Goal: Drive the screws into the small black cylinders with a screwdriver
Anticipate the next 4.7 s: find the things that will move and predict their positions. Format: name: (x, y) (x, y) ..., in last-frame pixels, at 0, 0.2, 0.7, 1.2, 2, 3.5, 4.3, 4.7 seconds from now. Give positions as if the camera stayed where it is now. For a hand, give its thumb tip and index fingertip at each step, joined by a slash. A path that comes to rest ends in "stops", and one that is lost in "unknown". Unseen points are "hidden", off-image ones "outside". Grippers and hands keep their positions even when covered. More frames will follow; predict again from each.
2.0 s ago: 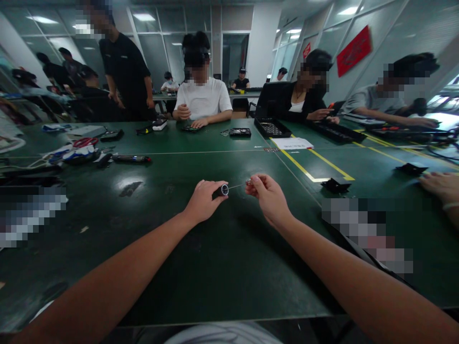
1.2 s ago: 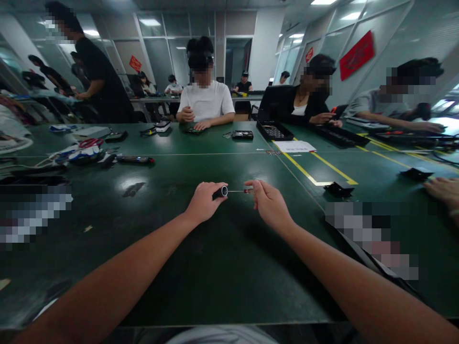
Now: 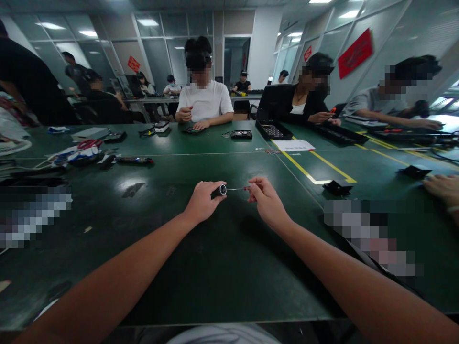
right hand: (249, 184)/(249, 182) (249, 183)/(251, 182) (252, 182)/(254, 180) (261, 176)/(257, 183) (253, 181)/(246, 187) (261, 175)/(258, 184) (251, 181)/(248, 184) (253, 182)/(246, 181)

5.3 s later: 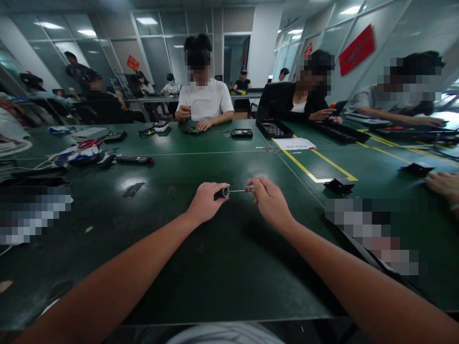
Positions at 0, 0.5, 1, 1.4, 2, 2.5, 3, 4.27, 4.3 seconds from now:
right hand: (254, 179)/(248, 186) (259, 174)/(258, 184) (254, 176)/(251, 181) (251, 178)/(247, 183) (254, 179)/(248, 177) (251, 180)/(251, 179) (260, 174)/(259, 184) (253, 180)/(247, 179) (253, 181)/(249, 177)

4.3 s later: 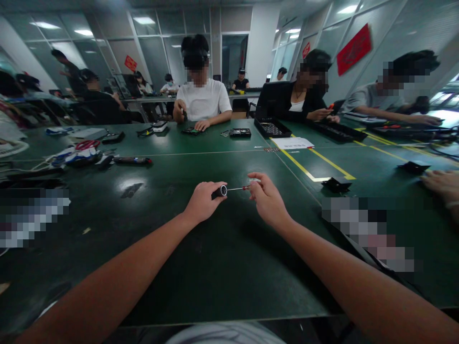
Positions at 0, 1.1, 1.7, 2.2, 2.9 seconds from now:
small red-handled screwdriver: (245, 188) (246, 187) (251, 186) (252, 182) (257, 177)
left hand: (225, 196)/(227, 184) (225, 197)/(227, 185) (226, 195)/(229, 184) (222, 194)/(224, 187) (243, 209)/(243, 203)
right hand: (251, 181)/(247, 178) (253, 179)/(248, 181) (258, 175)/(255, 183) (259, 174)/(258, 180) (267, 169)/(264, 174)

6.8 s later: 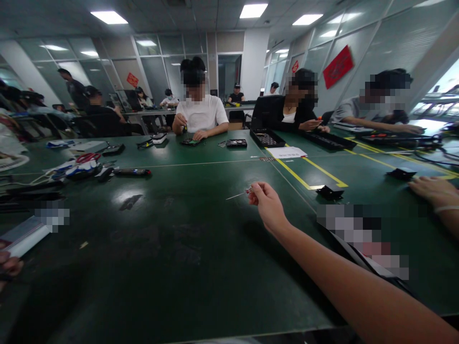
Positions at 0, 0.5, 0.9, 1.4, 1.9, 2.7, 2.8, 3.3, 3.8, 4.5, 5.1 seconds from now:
small red-handled screwdriver: (247, 192) (246, 192) (246, 195) (247, 191) (242, 193) (240, 199) (240, 200) (241, 200) (242, 201) (242, 203) (241, 197)
small black cylinder: hidden hidden (192, 193) (217, 200) (219, 201) stops
right hand: (253, 184)/(251, 189) (248, 184)/(246, 189) (247, 185)/(246, 193) (253, 184)/(250, 187) (246, 189)/(244, 188) (245, 195)/(238, 190) (245, 196)/(238, 190) (245, 195)/(239, 186) (244, 196)/(239, 185) (245, 198)/(239, 191) (243, 193)/(244, 195)

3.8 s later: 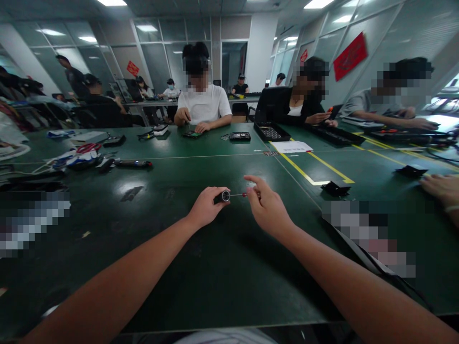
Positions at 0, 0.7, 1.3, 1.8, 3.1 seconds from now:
small red-handled screwdriver: (245, 195) (245, 197) (245, 190) (253, 186) (253, 185)
small black cylinder: (222, 197) (222, 197) (223, 196) (222, 195) (215, 204)
left hand: (227, 201)/(230, 192) (227, 202)/(230, 192) (228, 200)/(230, 191) (226, 200)/(228, 190) (227, 211)/(223, 212)
right hand: (248, 189)/(242, 178) (249, 191)/(242, 184) (247, 186)/(247, 189) (261, 175)/(258, 182) (261, 175)/(256, 181)

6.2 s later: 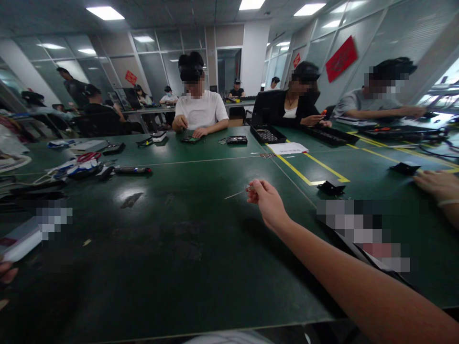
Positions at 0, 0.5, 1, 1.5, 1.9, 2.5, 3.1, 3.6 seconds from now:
small red-handled screwdriver: (246, 190) (245, 190) (246, 190) (256, 183) (255, 184) (254, 182) (250, 186) (245, 184)
small black cylinder: hidden hidden (71, 235) (198, 190) (231, 195) (230, 192) stops
right hand: (253, 179)/(249, 186) (252, 179)/(249, 186) (253, 179)/(249, 186) (265, 171)/(258, 177) (261, 172)/(256, 182) (260, 178)/(257, 180) (255, 186)/(252, 184) (249, 180)/(246, 183)

